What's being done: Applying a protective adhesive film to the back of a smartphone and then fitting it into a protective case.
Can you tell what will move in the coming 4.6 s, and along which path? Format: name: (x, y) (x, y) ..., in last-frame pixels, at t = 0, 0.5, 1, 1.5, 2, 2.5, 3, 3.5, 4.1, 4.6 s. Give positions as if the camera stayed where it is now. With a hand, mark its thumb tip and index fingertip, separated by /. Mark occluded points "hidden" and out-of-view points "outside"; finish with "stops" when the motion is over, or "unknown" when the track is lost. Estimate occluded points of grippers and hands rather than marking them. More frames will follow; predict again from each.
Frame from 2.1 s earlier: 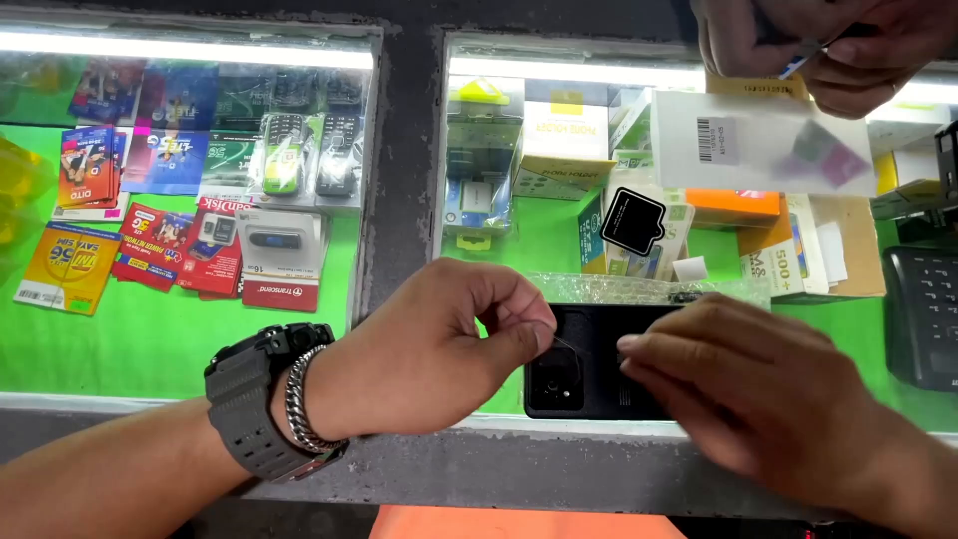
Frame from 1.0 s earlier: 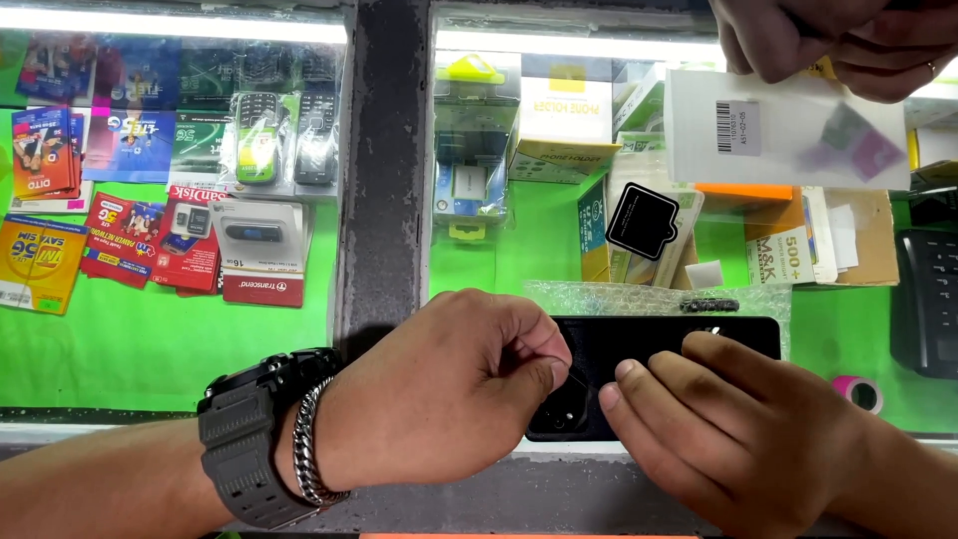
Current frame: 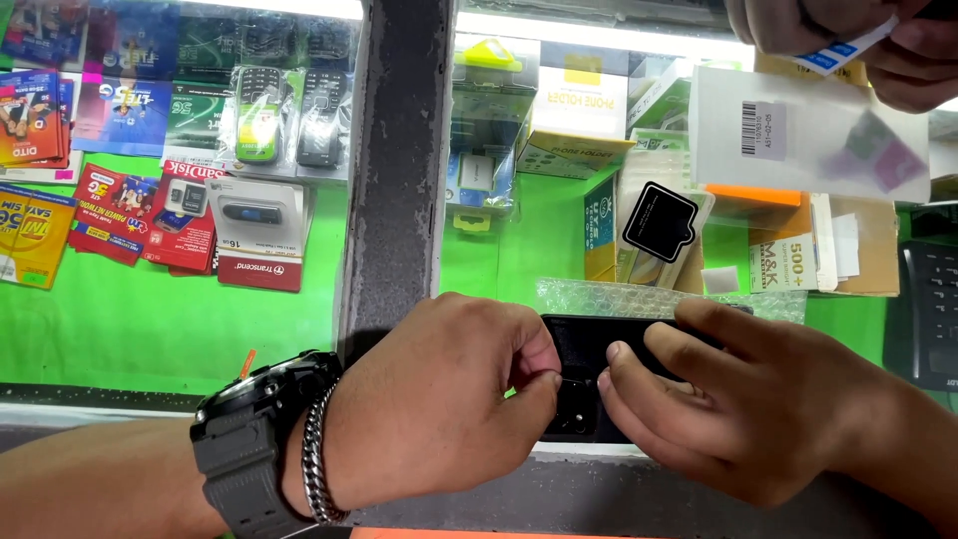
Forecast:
left hand: (536, 379)/(520, 408) (532, 378)/(533, 413) (516, 375)/(521, 405) (526, 370)/(530, 397) (523, 368)/(527, 396) (524, 371)/(522, 392) (528, 371)/(528, 394) (534, 370)/(528, 396) stops
right hand: (636, 425)/(612, 383) (629, 446)/(631, 375) (590, 451)/(581, 354) (585, 446)/(580, 363) (584, 448)/(577, 363) (584, 448)/(576, 365) (582, 448)/(577, 365) (587, 440)/(581, 365) (592, 435)/(593, 360) (591, 436)/(589, 362)

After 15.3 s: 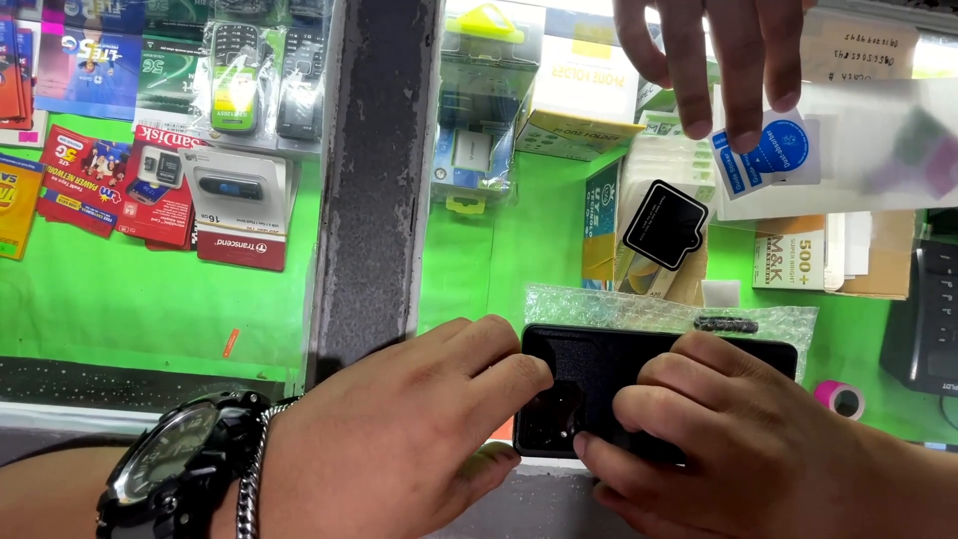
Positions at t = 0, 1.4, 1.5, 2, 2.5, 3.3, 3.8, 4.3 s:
left hand: (500, 463)/(531, 401) (500, 455)/(526, 407) stops
right hand: (598, 474)/(588, 448) (586, 496)/(583, 434) (584, 492)/(581, 427) (588, 499)/(580, 415) (581, 502)/(567, 437) (585, 497)/(580, 422) (582, 491)/(576, 415) (580, 493)/(576, 407)

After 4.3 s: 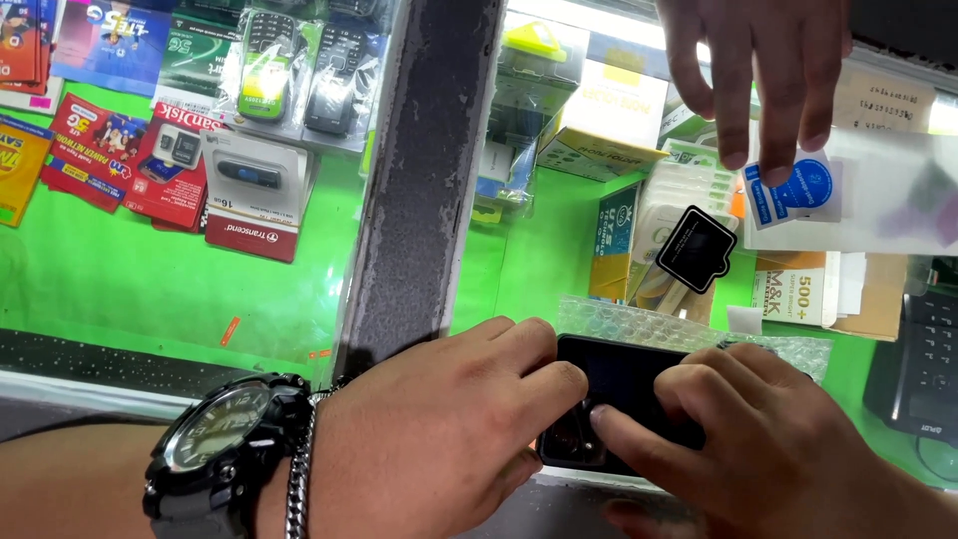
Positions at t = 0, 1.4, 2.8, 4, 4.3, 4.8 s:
clear camera lens protector film: (573, 430) (569, 436) (562, 447) (571, 441) stops
left hand: (528, 454)/(555, 416) (527, 476)/(572, 354) (522, 470)/(543, 398) (528, 474)/(582, 352) stops
right hand: (604, 502)/(604, 417) (590, 512)/(577, 416) (576, 522)/(563, 421) outside/(573, 460) outside/(571, 462) (610, 531)/(591, 449)

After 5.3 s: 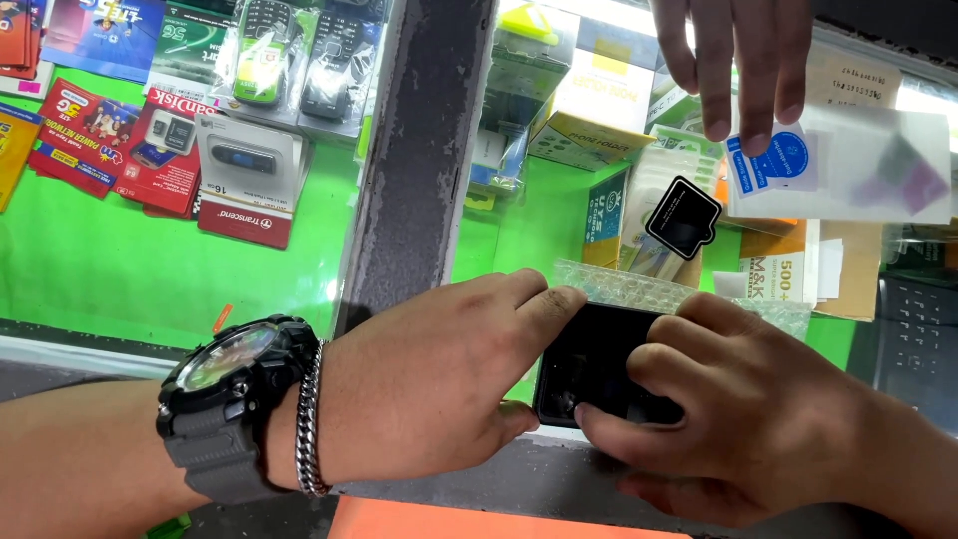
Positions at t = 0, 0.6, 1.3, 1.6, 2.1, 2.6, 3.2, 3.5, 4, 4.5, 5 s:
left hand: (529, 426)/(576, 302) (527, 427)/(575, 308) (529, 414)/(541, 355) (531, 418)/(545, 356) (526, 410)/(543, 358) (523, 421)/(552, 353) (532, 427)/(573, 323) (534, 436)/(575, 322) (547, 447)/(560, 373) (552, 440)/(568, 375) (552, 443)/(558, 386)
right hand: (619, 479)/(593, 428) (609, 495)/(592, 437) (576, 492)/(553, 427) (573, 498)/(553, 424) (569, 502)/(553, 424) (585, 393)/(613, 387) (557, 402)/(595, 366) (580, 416)/(597, 380) (612, 423)/(603, 386) (595, 420)/(604, 368) (578, 421)/(604, 366)

